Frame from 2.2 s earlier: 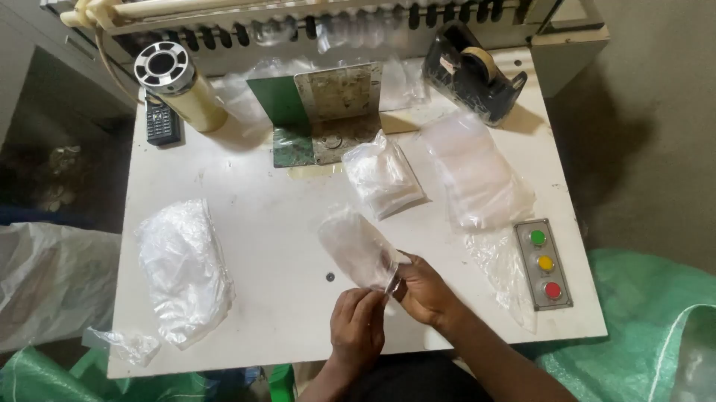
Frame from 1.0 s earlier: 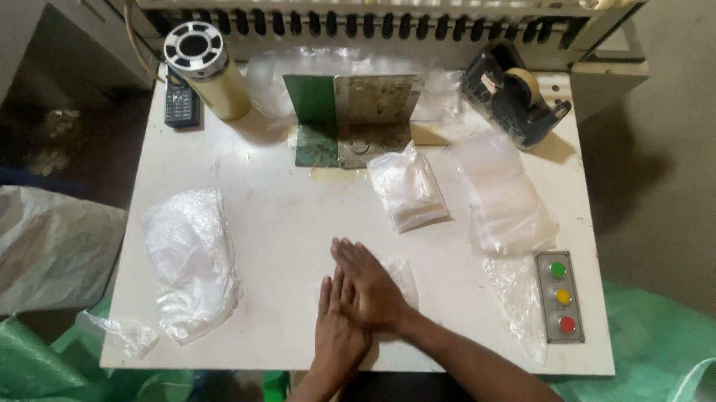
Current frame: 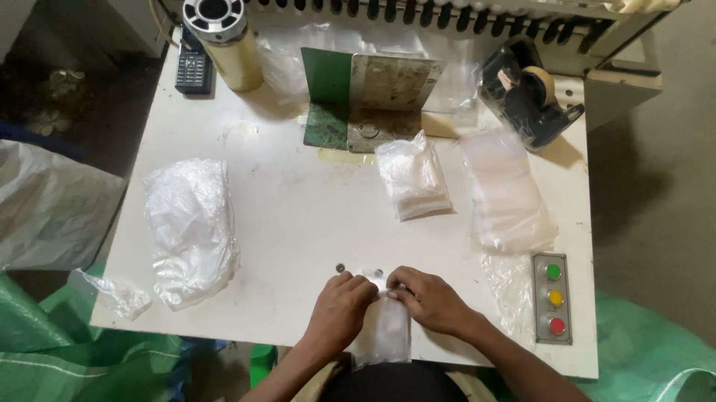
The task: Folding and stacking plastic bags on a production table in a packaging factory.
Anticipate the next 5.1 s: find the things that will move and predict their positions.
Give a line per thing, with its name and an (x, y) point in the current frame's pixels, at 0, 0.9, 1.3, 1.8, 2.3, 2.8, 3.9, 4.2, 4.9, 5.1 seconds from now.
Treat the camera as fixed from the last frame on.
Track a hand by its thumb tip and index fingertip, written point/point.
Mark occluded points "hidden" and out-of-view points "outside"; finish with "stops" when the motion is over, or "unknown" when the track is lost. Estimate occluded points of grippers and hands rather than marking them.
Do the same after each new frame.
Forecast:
folded plastic bag packet: (384, 320) (318, 285) (313, 276) (368, 273) (349, 204) (339, 173) stops
bundle of clear plastic bags: (506, 192) (506, 192) (506, 192) (506, 192) (506, 192) (490, 197) (414, 284) (390, 288) (379, 273) (375, 279)
left hand: (370, 293)/(368, 303) (312, 295)/(311, 291) (313, 284)/(309, 286) (391, 291)/(389, 286) (316, 196)/(321, 189) (441, 294)/(453, 291) (405, 269)/(410, 264) (369, 284)/(365, 268) (340, 264)/(323, 241) (358, 285)/(357, 276)
right hand: (392, 292)/(393, 293) (602, 99)/(588, 94) (574, 103)/(572, 119) (394, 277)/(406, 287) (475, 209)/(468, 200) (482, 178)/(504, 171) (417, 258)/(410, 252) (394, 299)/(385, 284) (370, 295)/(367, 265) (369, 286)/(370, 279)

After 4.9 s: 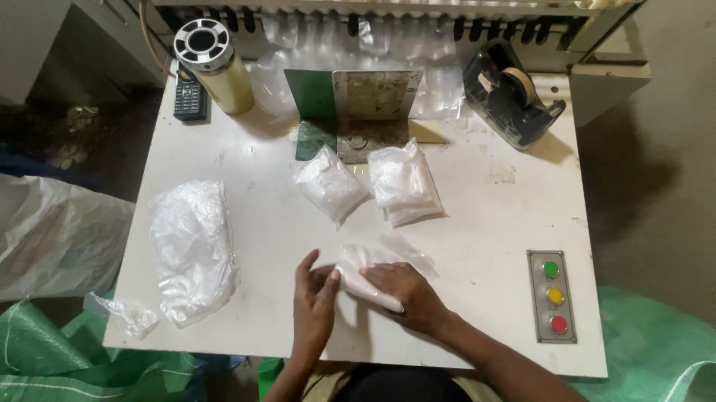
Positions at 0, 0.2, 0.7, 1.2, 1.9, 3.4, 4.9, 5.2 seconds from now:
bundle of clear plastic bags: (371, 279) (367, 285) (388, 278) (447, 264) (407, 293) (379, 249) (392, 265) (387, 311)
single clear plastic bag: hidden hidden hidden (271, 236) (372, 273) (373, 241) hidden hidden
left hand: (334, 273)/(318, 252) (354, 293)/(354, 284) (232, 270)/(225, 266) (277, 273)/(286, 275) (331, 283)/(338, 287) (389, 300)/(387, 295) (402, 285)/(401, 287) (365, 292)/(362, 282)
right hand: (368, 302)/(362, 272) (365, 293)/(366, 286) (388, 287)/(391, 264) (450, 267)/(449, 247) (423, 311)/(406, 281) (399, 255)/(391, 256) (427, 275)/(441, 234) (426, 294)/(427, 281)

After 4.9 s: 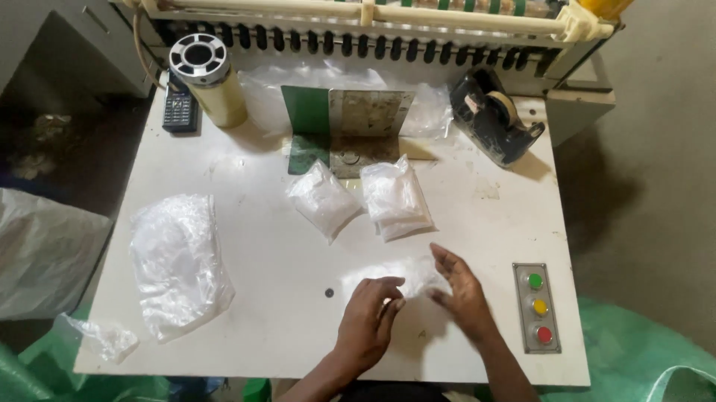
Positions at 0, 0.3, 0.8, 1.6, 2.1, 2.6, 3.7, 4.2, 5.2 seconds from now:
folded plastic bag packet: (324, 200) (324, 200) (324, 200) (324, 200) (324, 200) (324, 200) (325, 192) (314, 280) (322, 230)
stack of folded bag packets: (396, 199) (396, 199) (396, 199) (396, 199) (396, 199) (396, 199) (396, 199) (388, 201) (402, 216)
bundle of clear plastic bags: (392, 279) (385, 327) (391, 353) (330, 300) (344, 289) (367, 292) (399, 219) hidden hidden
left hand: (398, 299)/(397, 302) (360, 307)/(356, 297) (387, 332)/(374, 316) (327, 317)/(324, 313) (348, 305)/(345, 298) (379, 308)/(377, 302) (319, 208)/(316, 202) (308, 287)/(308, 269) (319, 227)/(312, 217)
right hand: (422, 289)/(433, 249) (420, 308)/(420, 295) (393, 323)/(390, 317) (562, 112)/(547, 113) (537, 145)/(536, 153) (380, 295)/(392, 306) (401, 221)/(407, 196) (412, 195)/(387, 185) (407, 214)/(430, 195)

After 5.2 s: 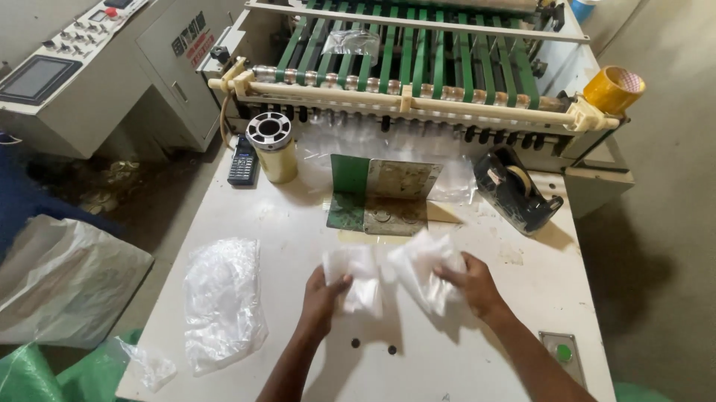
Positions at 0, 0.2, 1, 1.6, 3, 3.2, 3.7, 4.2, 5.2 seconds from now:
folded plastic bag packet: (354, 279) (371, 226) (361, 227) stops
stack of folded bag packets: (428, 271) (414, 224) stops
bundle of clear plastic bags: hidden hidden (333, 154) (297, 221) (360, 337) (365, 348) (364, 334) (366, 333) (388, 351)
bundle of clear plastic bags: hidden hidden (421, 166) (477, 250) (489, 256) stops
left hand: (352, 276)/(345, 266) (368, 207)/(332, 209) (339, 186)/(325, 176) (279, 249)/(279, 248) (321, 394)/(320, 395) (339, 401)/(333, 385) (351, 348)/(313, 327) (363, 329)/(344, 330) (361, 377)/(375, 365)
right hand: (434, 270)/(455, 255) (422, 216)/(432, 220) (441, 188)/(445, 182) (480, 306)/(491, 252) outside/(372, 379) outside/(354, 397) (371, 327)/(381, 308) (381, 316)/(398, 302) (407, 374)/(403, 354)

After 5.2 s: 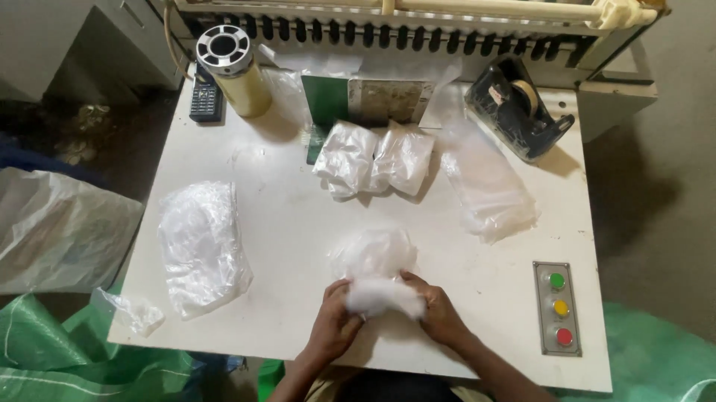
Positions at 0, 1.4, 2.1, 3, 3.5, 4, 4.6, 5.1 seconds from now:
bundle of clear plastic bags: (378, 285) (399, 290) (448, 292) (385, 297) (402, 284) (392, 255) (359, 274) (374, 276)
single clear plastic bag: hidden hidden (391, 281) (389, 275) (406, 258) (386, 240) hidden hidden
left hand: (352, 310)/(366, 298) (215, 260)/(206, 264) (346, 268)/(385, 279) (365, 300)/(357, 291) (365, 279)/(377, 259) (390, 285)/(390, 282) (407, 316)/(408, 300) (365, 298)/(355, 257)
right hand: (397, 306)/(393, 287) (402, 301)/(399, 282) (459, 302)/(455, 271) (402, 308)/(393, 292) (406, 302)/(392, 271) (407, 285)/(402, 270) (400, 278)/(390, 283) (316, 295)/(319, 246)

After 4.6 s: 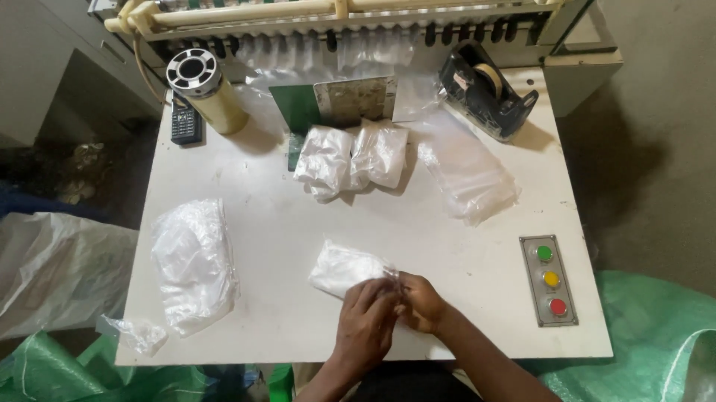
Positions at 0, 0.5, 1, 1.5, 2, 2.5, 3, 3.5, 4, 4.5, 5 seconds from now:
bundle of clear plastic bags: (350, 271) (363, 271) (315, 239) (309, 252) stops
bundle of clear plastic bags: (470, 171) (470, 171) (470, 171) (450, 176) (423, 284) (417, 289) (416, 251) (411, 268) (412, 275) (424, 279) (457, 281)
single clear plastic bag: hidden hidden hidden hidden hidden hidden hidden hidden hidden (233, 272) (435, 265)
left hand: (398, 306)/(397, 290) (359, 295)/(344, 256) (319, 269)/(294, 244) (330, 278)/(305, 262) (415, 255)/(422, 256) (405, 296)/(414, 280) (399, 264)/(390, 238) (399, 274)/(385, 263) (271, 271)/(267, 264) (224, 277)/(226, 277) (384, 255)/(416, 264)
right hand: (393, 271)/(383, 278) (307, 295)/(307, 248) (470, 159)/(463, 140) (444, 172)/(463, 160) (425, 253)/(420, 253) (420, 296)/(414, 289) (434, 294)/(454, 249) (411, 278)/(412, 267) (422, 276)/(420, 254) (436, 283)/(431, 259) (473, 302)/(461, 269)

